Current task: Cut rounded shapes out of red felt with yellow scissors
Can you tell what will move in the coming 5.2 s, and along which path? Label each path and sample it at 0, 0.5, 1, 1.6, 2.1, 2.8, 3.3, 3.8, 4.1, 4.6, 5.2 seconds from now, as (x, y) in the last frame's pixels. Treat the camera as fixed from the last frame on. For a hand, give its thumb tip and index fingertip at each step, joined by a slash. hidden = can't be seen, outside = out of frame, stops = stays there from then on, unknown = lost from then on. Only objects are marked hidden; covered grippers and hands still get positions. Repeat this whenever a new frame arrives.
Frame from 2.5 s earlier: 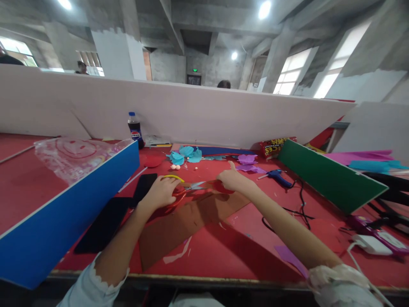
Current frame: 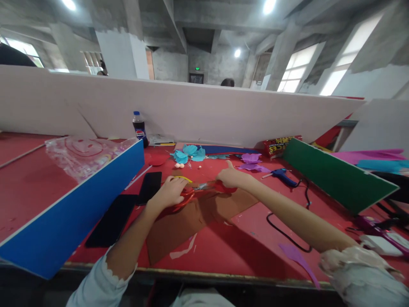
yellow and red scissors: (192, 189) (193, 190) (194, 191) (194, 175) (198, 181) (198, 183) (196, 180) (196, 184) (193, 185) (196, 186) (196, 187)
rounded red felt piece with brown backing: (222, 187) (223, 187) (225, 185) (226, 171) (210, 189) (209, 190) (211, 190) (212, 193) (216, 197) (218, 200) (218, 201)
brown sheet: (210, 201) (211, 202) (211, 202) (215, 212) stops
left hand: (182, 195)/(190, 185) (182, 195)/(190, 187) (182, 196)/(189, 189) (186, 189)/(191, 179) (192, 195)/(197, 185) (191, 197)/(198, 187) (190, 194)/(195, 183) (192, 195)/(195, 183) (189, 195)/(193, 186) (186, 198)/(194, 190) (185, 198)/(194, 190)
right hand: (226, 181)/(222, 185) (227, 180)/(223, 184) (229, 180)/(225, 183) (227, 172)/(225, 170) (212, 189)/(208, 184) (212, 189)/(208, 184) (213, 188)/(210, 184) (214, 192)/(209, 189) (217, 196)/(211, 192) (218, 198)/(214, 197) (219, 199)/(216, 198)

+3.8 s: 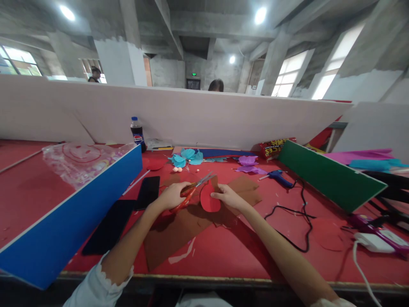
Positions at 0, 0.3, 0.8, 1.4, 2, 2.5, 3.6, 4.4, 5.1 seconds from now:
yellow and red scissors: (194, 188) (192, 188) (195, 189) (194, 190) (194, 192) (194, 191) (194, 191) (195, 193) (185, 190)
rounded red felt piece with brown backing: (210, 196) (214, 200) (216, 203) stops
left hand: (190, 199)/(194, 186) (187, 198)/(191, 189) (184, 201)/(192, 193) (184, 201)/(192, 193) (184, 202)/(192, 195) (182, 202)/(191, 195) (186, 200)/(193, 192) (183, 203)/(192, 196) (182, 197)/(179, 195)
right hand: (212, 195)/(207, 191) (216, 199)/(209, 195) (217, 201)/(213, 199) (217, 202)/(214, 201) (217, 203)/(219, 203) (217, 203)/(215, 203) (217, 203)/(215, 203) (217, 204)/(215, 203) (217, 202)/(218, 203)

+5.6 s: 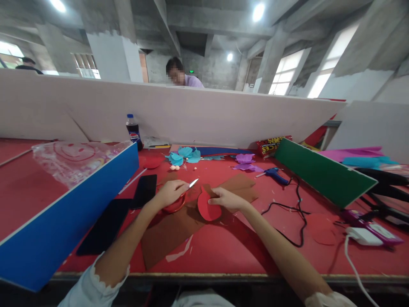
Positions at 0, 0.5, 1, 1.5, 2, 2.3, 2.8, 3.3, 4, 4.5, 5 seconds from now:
yellow and red scissors: (185, 189) (163, 196) stops
rounded red felt piece with brown backing: (209, 205) (203, 199) (195, 189) (197, 187) (196, 190) (197, 190) (196, 189) (195, 190) (195, 201) (194, 209) (194, 196)
left hand: (189, 187)/(190, 190) (198, 198)/(193, 206) (194, 187)/(190, 199) (194, 186)/(189, 197) (193, 188)/(189, 191) (193, 188)/(190, 194) (193, 186)/(192, 192) (195, 189)/(192, 194) (193, 189)/(194, 192) (198, 200)/(196, 200) (194, 188)/(191, 190)
right hand: (210, 203)/(206, 201) (204, 197)/(199, 193) (203, 192)/(204, 194) (206, 189)/(209, 195) (208, 190)/(213, 195) (208, 189)/(212, 194) (204, 190)/(202, 189) (204, 191)/(202, 191) (203, 198)/(200, 203) (201, 207)/(203, 212) (201, 195)/(196, 198)

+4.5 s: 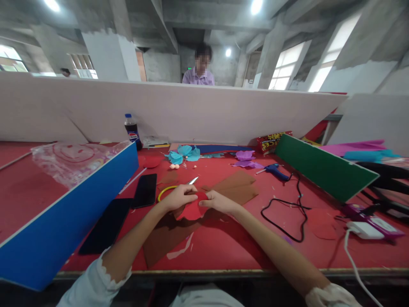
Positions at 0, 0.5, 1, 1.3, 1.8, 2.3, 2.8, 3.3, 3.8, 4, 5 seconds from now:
yellow and red scissors: (187, 186) (187, 186) (187, 186) (187, 186) (182, 189) (181, 177) (189, 180) (192, 182) stops
rounded red felt piece with brown backing: (194, 207) (193, 194) (194, 193) (199, 189) (207, 181) (216, 174) (223, 167) (223, 167) (224, 166) (224, 166) (221, 169)
left hand: (198, 197)/(196, 198) (193, 186)/(191, 188) (192, 184)/(191, 187) (179, 184)/(175, 186) (183, 194)/(177, 191) (179, 188)/(177, 185) (178, 195)/(188, 179) (181, 196)/(191, 183) stops
right hand: (201, 205)/(203, 210) (200, 193)/(196, 196) (201, 192)/(197, 199) (205, 188)/(204, 196) (212, 181)/(210, 188) (222, 174)/(220, 179) (230, 169)/(226, 170) (229, 170)/(225, 172) (230, 169)/(226, 170) (229, 169)/(226, 171) (226, 171)/(222, 173)

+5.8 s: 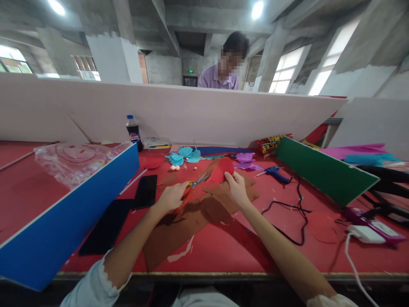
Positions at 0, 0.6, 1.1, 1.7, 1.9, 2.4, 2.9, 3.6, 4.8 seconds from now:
rounded red felt piece with brown backing: (221, 171) (220, 171) (219, 173) (215, 176) (216, 176) (215, 176) (216, 176) (215, 177) (211, 180)
right hand: (227, 173)/(223, 176) (226, 174)/(221, 175) (225, 175)/(221, 178) (221, 178)/(221, 185) (222, 177)/(221, 184) (222, 178)/(222, 185) (222, 177)/(221, 184) (221, 178)/(220, 185) (218, 181)/(216, 186)

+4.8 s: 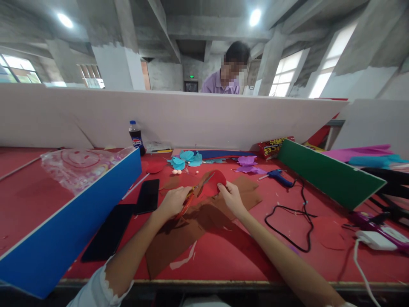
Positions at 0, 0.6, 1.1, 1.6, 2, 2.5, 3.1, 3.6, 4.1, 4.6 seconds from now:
right hand: (220, 185)/(218, 190) (220, 185)/(219, 192) (217, 187)/(215, 194) stops

